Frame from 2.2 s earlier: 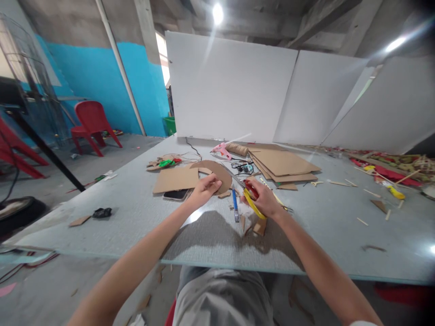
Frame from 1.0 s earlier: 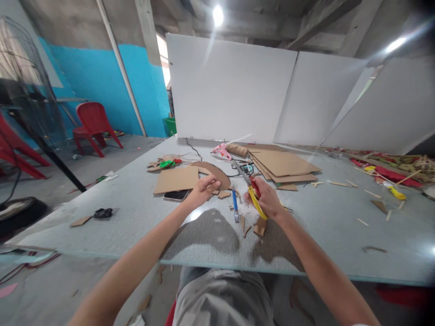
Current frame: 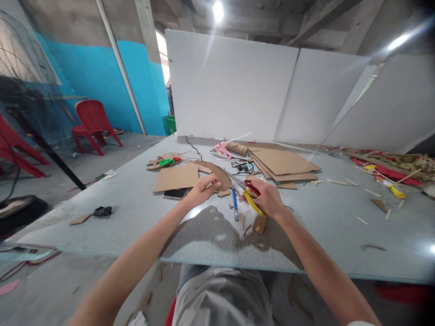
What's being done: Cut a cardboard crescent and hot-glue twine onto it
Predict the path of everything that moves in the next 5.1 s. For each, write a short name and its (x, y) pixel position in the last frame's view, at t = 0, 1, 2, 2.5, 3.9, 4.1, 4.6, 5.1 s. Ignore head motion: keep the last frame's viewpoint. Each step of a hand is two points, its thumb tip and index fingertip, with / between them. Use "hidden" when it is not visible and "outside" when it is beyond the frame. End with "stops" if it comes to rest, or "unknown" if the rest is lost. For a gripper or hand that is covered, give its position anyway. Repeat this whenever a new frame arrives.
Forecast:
cardboard crescent: (222, 174) (223, 173) (224, 172) (211, 165) (228, 172) (235, 182) (246, 185) (243, 202)
red and yellow scissors: (247, 191) (247, 192) (249, 191) (262, 178) (254, 181) (253, 182) (266, 177) (254, 184)
left hand: (222, 183)/(216, 188) (223, 182)/(215, 189) (224, 184)/(213, 190) (212, 169)/(209, 175) (217, 182)/(221, 164) (223, 192)/(230, 173) (221, 191)/(229, 182) (226, 183)/(227, 190)
right hand: (240, 194)/(248, 192) (240, 195)/(245, 191) (241, 194)/(250, 193) (255, 175)/(259, 185) (246, 185)/(251, 188) (243, 188)/(248, 188) (250, 184)/(257, 183) (243, 195)/(250, 191)

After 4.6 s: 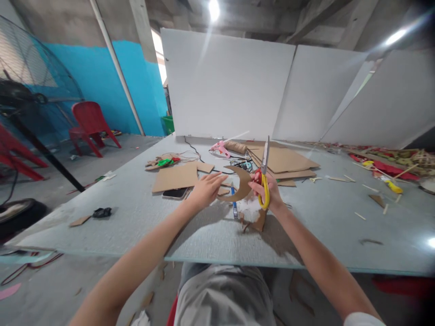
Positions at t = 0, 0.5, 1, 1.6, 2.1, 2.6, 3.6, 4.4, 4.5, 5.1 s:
cardboard crescent: (245, 183) (241, 200) (243, 223) (224, 214) (224, 213) (252, 222) (221, 186) (213, 179) (211, 177) (202, 169)
red and yellow scissors: (264, 175) (252, 182) (294, 193) (325, 211) stops
blue utility knife: (235, 205) (235, 205) (235, 205) (235, 205) (235, 205) (235, 205) (235, 205) (235, 205) (235, 205) (252, 186)
curved cardboard offcut: (259, 222) (259, 222) (259, 222) (259, 222) (254, 231) (267, 242) hidden hidden hidden hidden
cardboard strip scrap: hidden hidden (280, 209) (280, 209) (272, 222) (288, 236) hidden hidden hidden hidden
left hand: (219, 190)/(227, 180) (224, 182)/(225, 189) (234, 203)/(227, 212) (219, 193)/(212, 202) (217, 192)/(211, 202) (246, 200)/(243, 206) (205, 171)/(206, 176) (194, 162)/(194, 168) (192, 162)/(192, 167) (181, 157)/(181, 162)
right hand: (248, 182)/(255, 182) (241, 193)/(249, 189) (282, 195)/(290, 195) (283, 218)/(276, 184) (258, 220)/(254, 202) (283, 202)/(281, 198) (290, 254)/(274, 236) (259, 219)/(260, 218) (241, 208)/(240, 204) (251, 181)/(244, 174)

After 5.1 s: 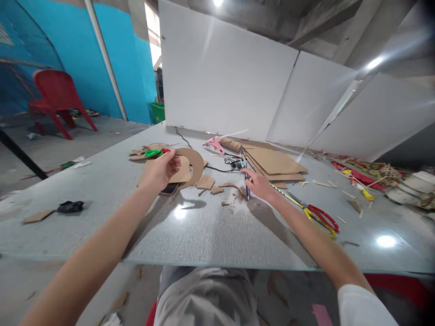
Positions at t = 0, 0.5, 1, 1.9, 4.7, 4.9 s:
cardboard crescent: (197, 164) (189, 159) (190, 160) (224, 174) (236, 195) (236, 198)
left hand: (175, 150)/(174, 155) (163, 146)/(163, 151) (165, 146)/(164, 152) (211, 162)/(209, 164) unknown
right hand: (246, 181)/(239, 173) (223, 183)/(220, 182) (205, 207)/(196, 196) (267, 232)/(259, 222) (240, 194)/(236, 191) (241, 194)/(236, 192)

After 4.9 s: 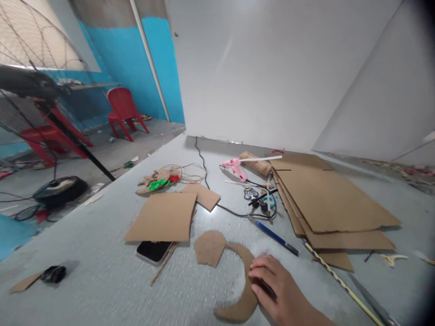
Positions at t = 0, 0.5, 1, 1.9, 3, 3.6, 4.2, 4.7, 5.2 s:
rectangular cardboard sheet: (164, 216) (164, 216) (168, 214) (206, 184) stops
right hand: (258, 284)/(249, 281) (254, 270)/(246, 267) (242, 292)/(239, 259) (233, 324)/(231, 269) (236, 319)/(232, 268) (235, 316)/(232, 269) (237, 318)/(232, 269) (237, 319)/(232, 269) (238, 316)/(233, 269)

